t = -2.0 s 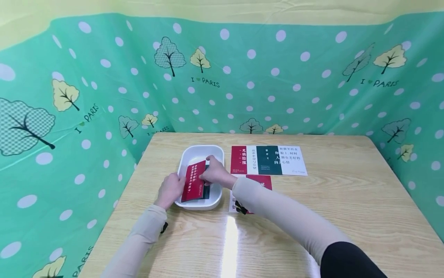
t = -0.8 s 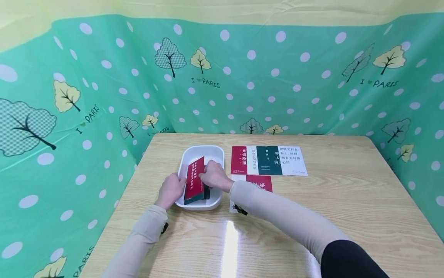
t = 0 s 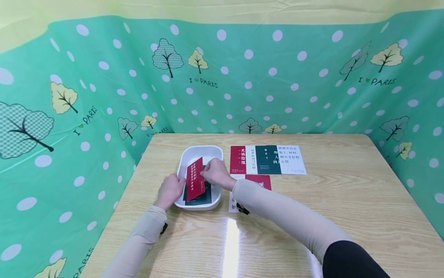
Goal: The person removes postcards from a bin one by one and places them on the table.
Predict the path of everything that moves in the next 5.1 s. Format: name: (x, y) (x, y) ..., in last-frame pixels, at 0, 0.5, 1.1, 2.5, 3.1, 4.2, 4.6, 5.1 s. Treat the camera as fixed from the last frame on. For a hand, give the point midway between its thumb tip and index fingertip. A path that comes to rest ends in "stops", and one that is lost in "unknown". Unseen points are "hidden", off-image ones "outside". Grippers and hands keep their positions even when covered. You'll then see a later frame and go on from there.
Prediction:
red postcard with two columns of white text: (196, 179) (198, 179) (201, 175) (215, 173) (227, 172) (240, 171) (249, 174) (260, 180)
right hand: (198, 176) (201, 174) (206, 172) (224, 170) (236, 169) (251, 170) (260, 172) (272, 179)

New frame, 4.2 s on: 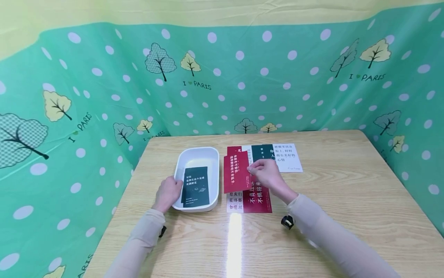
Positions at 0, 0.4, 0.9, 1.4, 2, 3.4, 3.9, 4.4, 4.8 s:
red postcard with two columns of white text: (237, 171) (245, 174) (255, 181) (264, 187) (267, 191) stops
right hand: (247, 170) (256, 171) (268, 178) (275, 185) (279, 188) (281, 194) stops

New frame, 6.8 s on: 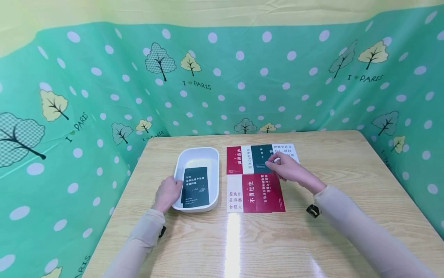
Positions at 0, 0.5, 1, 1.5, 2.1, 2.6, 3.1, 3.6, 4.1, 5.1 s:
right hand: (266, 163) (244, 148) (216, 146) (197, 164) (194, 176) (194, 177) (193, 179) (191, 182) (192, 183) (204, 177)

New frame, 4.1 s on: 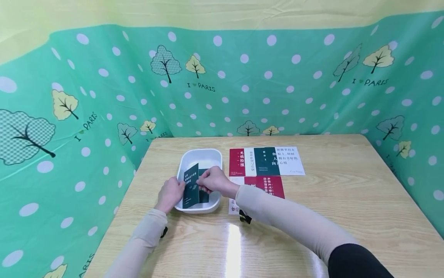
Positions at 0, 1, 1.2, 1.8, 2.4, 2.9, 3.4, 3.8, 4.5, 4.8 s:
dark green postcard with planet drawing: (191, 185) (199, 181) (200, 181) (205, 179) (216, 178) (228, 178) (236, 179) (248, 181) (263, 184) (269, 186)
right hand: (195, 184) (206, 178) (208, 179) (215, 177) (225, 176) (238, 177) (247, 179) (259, 182) (274, 184) (281, 186)

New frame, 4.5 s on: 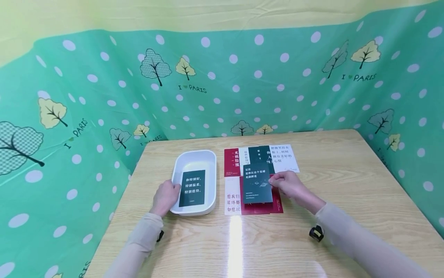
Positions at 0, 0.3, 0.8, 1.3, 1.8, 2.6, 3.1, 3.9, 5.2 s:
dark green postcard with planet drawing: (257, 183) (262, 185) (268, 188) (275, 191) (276, 193) (275, 194) (275, 194) (274, 195) (269, 198)
right hand: (269, 183) (275, 184) (282, 187) (291, 190) (292, 193) (293, 195) (293, 195) (294, 195) (286, 177)

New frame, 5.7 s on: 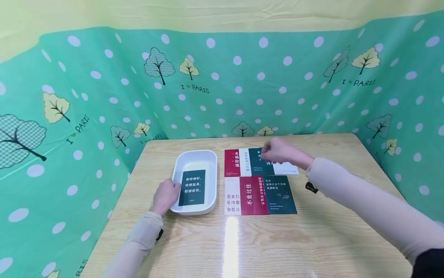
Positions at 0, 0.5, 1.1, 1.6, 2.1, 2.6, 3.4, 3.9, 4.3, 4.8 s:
right hand: (260, 157) (224, 151) (200, 167) (194, 180) (192, 181) (190, 176) (190, 181) (191, 182) (195, 179) (201, 177)

